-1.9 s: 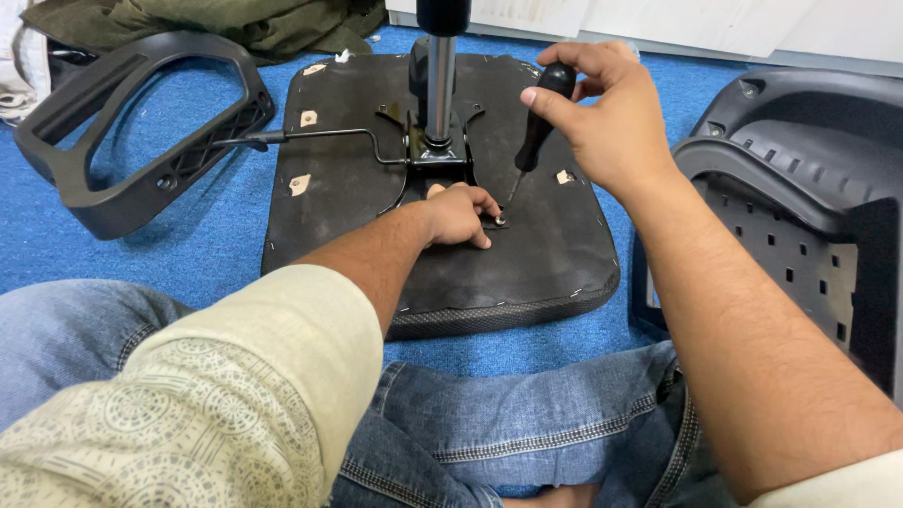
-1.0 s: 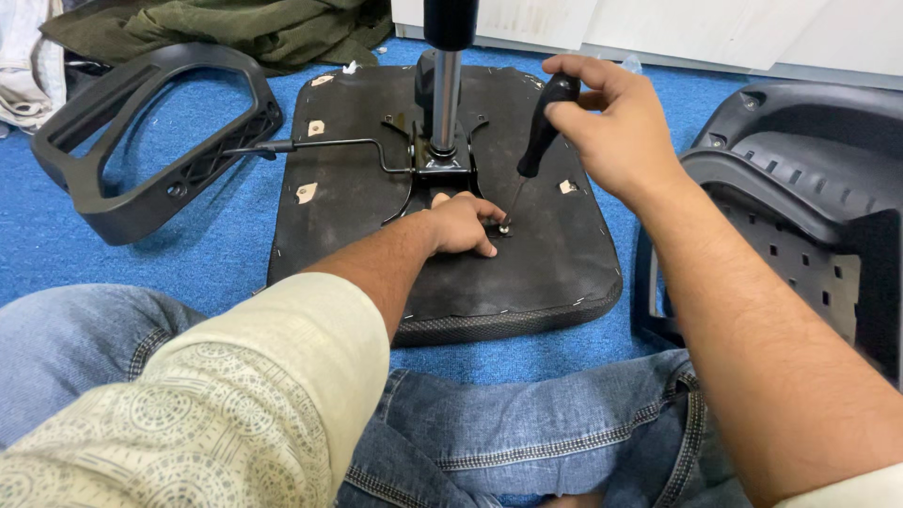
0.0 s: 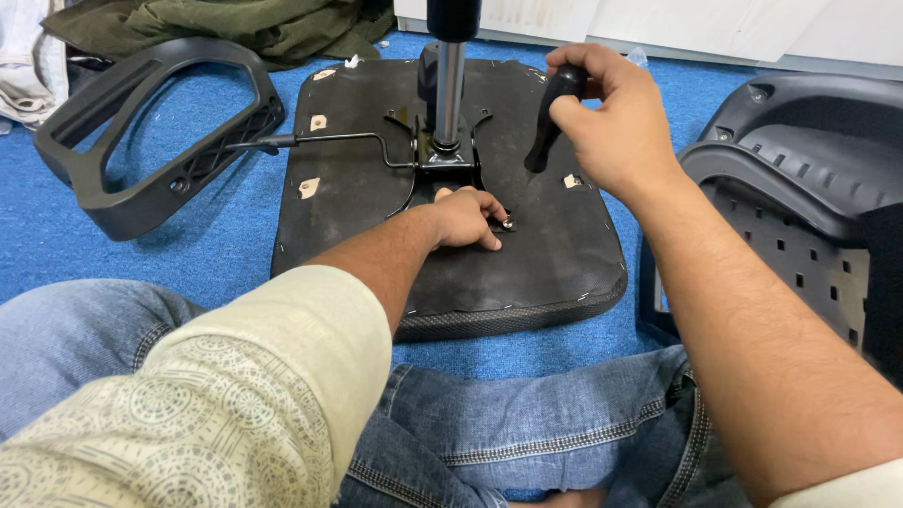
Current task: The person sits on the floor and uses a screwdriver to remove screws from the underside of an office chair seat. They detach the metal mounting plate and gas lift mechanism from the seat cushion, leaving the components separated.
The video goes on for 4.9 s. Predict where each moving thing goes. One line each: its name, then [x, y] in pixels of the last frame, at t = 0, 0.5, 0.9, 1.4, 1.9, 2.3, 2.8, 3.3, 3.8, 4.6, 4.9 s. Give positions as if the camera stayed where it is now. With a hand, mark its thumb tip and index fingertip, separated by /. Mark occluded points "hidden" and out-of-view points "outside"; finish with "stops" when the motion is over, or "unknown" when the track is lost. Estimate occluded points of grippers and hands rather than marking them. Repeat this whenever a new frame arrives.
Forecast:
right hand: [557, 104]/[550, 62] [547, 105]/[544, 56] [542, 105]/[552, 65] [531, 109]/[544, 68] [529, 114]/[539, 70] [555, 100]/[550, 65] [558, 98]/[553, 61] [554, 102]/[547, 57] [541, 105]/[544, 58] [547, 115]/[544, 67] [530, 131]/[543, 69]

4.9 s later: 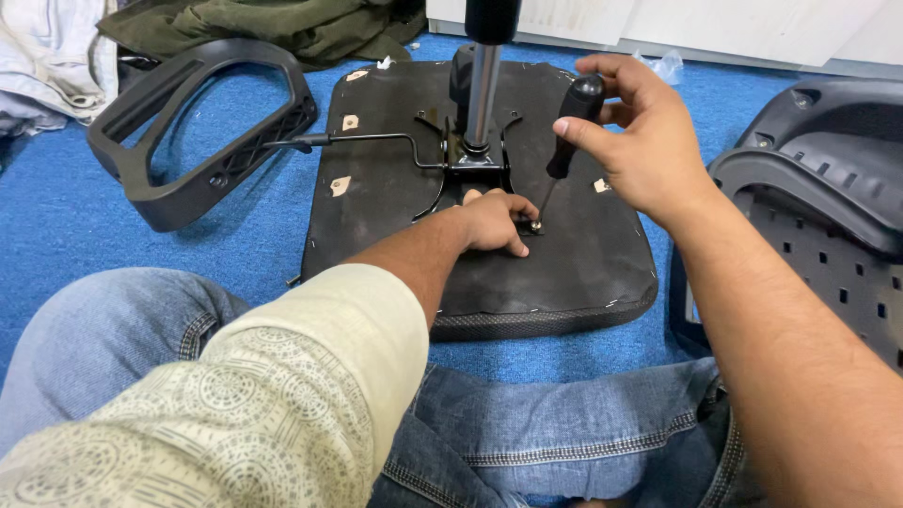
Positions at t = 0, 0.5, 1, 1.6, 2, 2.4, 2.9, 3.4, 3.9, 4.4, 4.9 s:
black-handled screwdriver: [567, 143] [627, 136] [549, 215] [545, 209] [546, 209] [544, 205] hidden hidden hidden [543, 218] [559, 220]
left hand: [522, 256]/[532, 216] [523, 253]/[529, 219] [504, 245]/[528, 221] [506, 246]/[527, 219] [507, 246]/[527, 220] [504, 245]/[526, 221] [503, 243]/[526, 217] [470, 278]/[478, 231] [472, 280]/[464, 225] stops
right hand: [562, 132]/[576, 69] [610, 88]/[618, 57] [524, 245]/[550, 246] [529, 231]/[547, 214] [532, 231]/[545, 216] [527, 226]/[550, 206] [528, 225]/[544, 215] [534, 232]/[536, 221] [528, 226]/[547, 220] [542, 237]/[539, 226] [553, 242]/[553, 233]

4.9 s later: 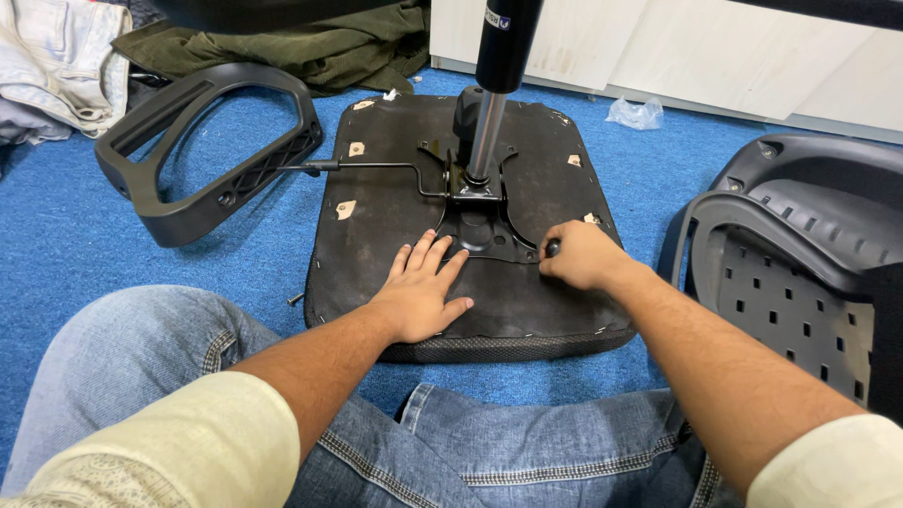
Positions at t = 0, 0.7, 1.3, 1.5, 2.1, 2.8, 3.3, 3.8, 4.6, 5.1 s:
black-handled screwdriver: [553, 248] [615, 267] [680, 286] [606, 257] [382, 277] [246, 251] [285, 262] [284, 267] [283, 275] [283, 275]
gas lift with mounting plate and wheeled base: [487, 128] [487, 128] [487, 128] [487, 128] [487, 128] [487, 128] [487, 128] [487, 128] [459, 131] [484, 153]
left hand: [467, 303]/[461, 251] [467, 302]/[461, 250] [474, 314]/[461, 255] [535, 313]/[521, 289] [339, 285]/[340, 277] [226, 284]/[210, 278] [281, 280]/[259, 271] [392, 242]/[372, 251] [437, 256]/[402, 243] [423, 258]/[432, 256]
right hand: [547, 269]/[547, 261] [634, 286]/[641, 280] [614, 225]/[622, 236] [620, 161]/[609, 178] [432, 263]/[426, 288] [490, 287]/[477, 302] [488, 275]/[483, 288] [477, 129]/[533, 108] [451, 96]/[461, 99] [495, 92]/[499, 96]

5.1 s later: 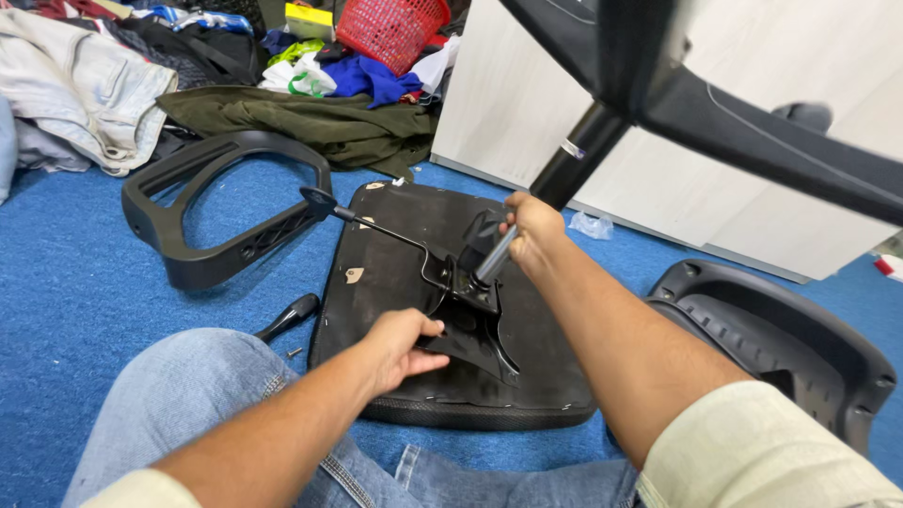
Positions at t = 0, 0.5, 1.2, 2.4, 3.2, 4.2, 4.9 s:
gas lift with mounting plate and wheeled base: [505, 246] [601, 311] [728, 365] [763, 438] [800, 459] [796, 463] [815, 450]
black plastic loop armrest: [713, 346] [713, 346] [713, 346] [713, 346] [763, 406] [735, 351] [717, 327]
black perforated backrest shell: [769, 353] [769, 353] [769, 353] [769, 353] [769, 353] [827, 417] [843, 402]
left hand: [436, 325]/[442, 324] [507, 389]/[519, 376] [600, 410]/[616, 406] [625, 411]/[642, 405] [664, 390]/[696, 397] [672, 372]/[701, 384] [711, 354]/[729, 369]
right hand: [508, 196]/[511, 200] [611, 260]/[619, 271] [756, 329]/[763, 345] [803, 427]/[791, 433] [704, 492]/[723, 491] [699, 486]/[742, 436] [703, 443]/[732, 426]

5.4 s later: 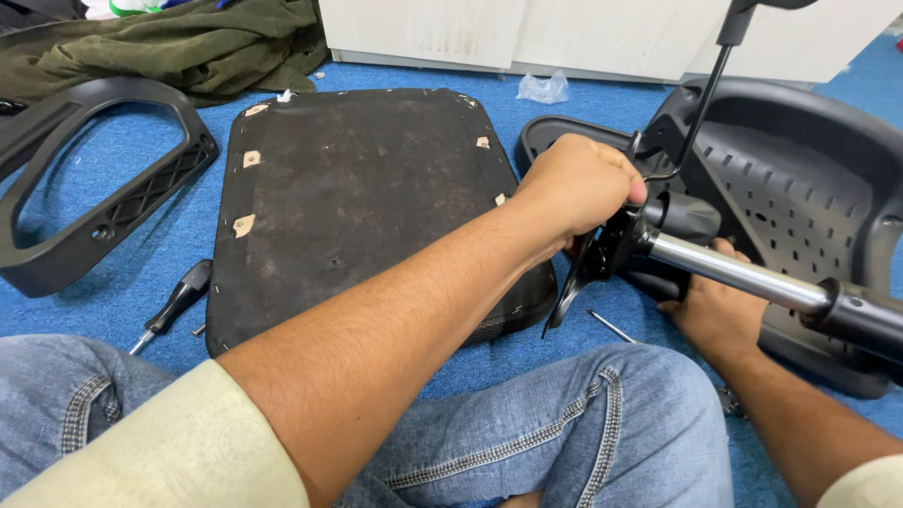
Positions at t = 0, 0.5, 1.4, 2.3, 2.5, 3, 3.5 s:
gas lift with mounting plate and wheeled base: [736, 274] [727, 272] [734, 293] [735, 301] [744, 301] [753, 316] [723, 313]
black plastic loop armrest: [646, 164] [633, 144] [615, 143] stops
black perforated backrest shell: [786, 214] [786, 192] [785, 221] stops
left hand: [623, 184]/[644, 197] [623, 174]/[638, 186] [630, 224]/[650, 230] [465, 316]/[457, 307] [399, 338]/[390, 309] [378, 354]/[370, 314] [273, 399]/[304, 298]
right hand: [657, 313]/[688, 248] [650, 267]/[702, 197] [734, 260]/[696, 253] [561, 248]/[602, 207] [579, 250]/[599, 230] [579, 225]/[602, 198] [462, 250]/[480, 238]

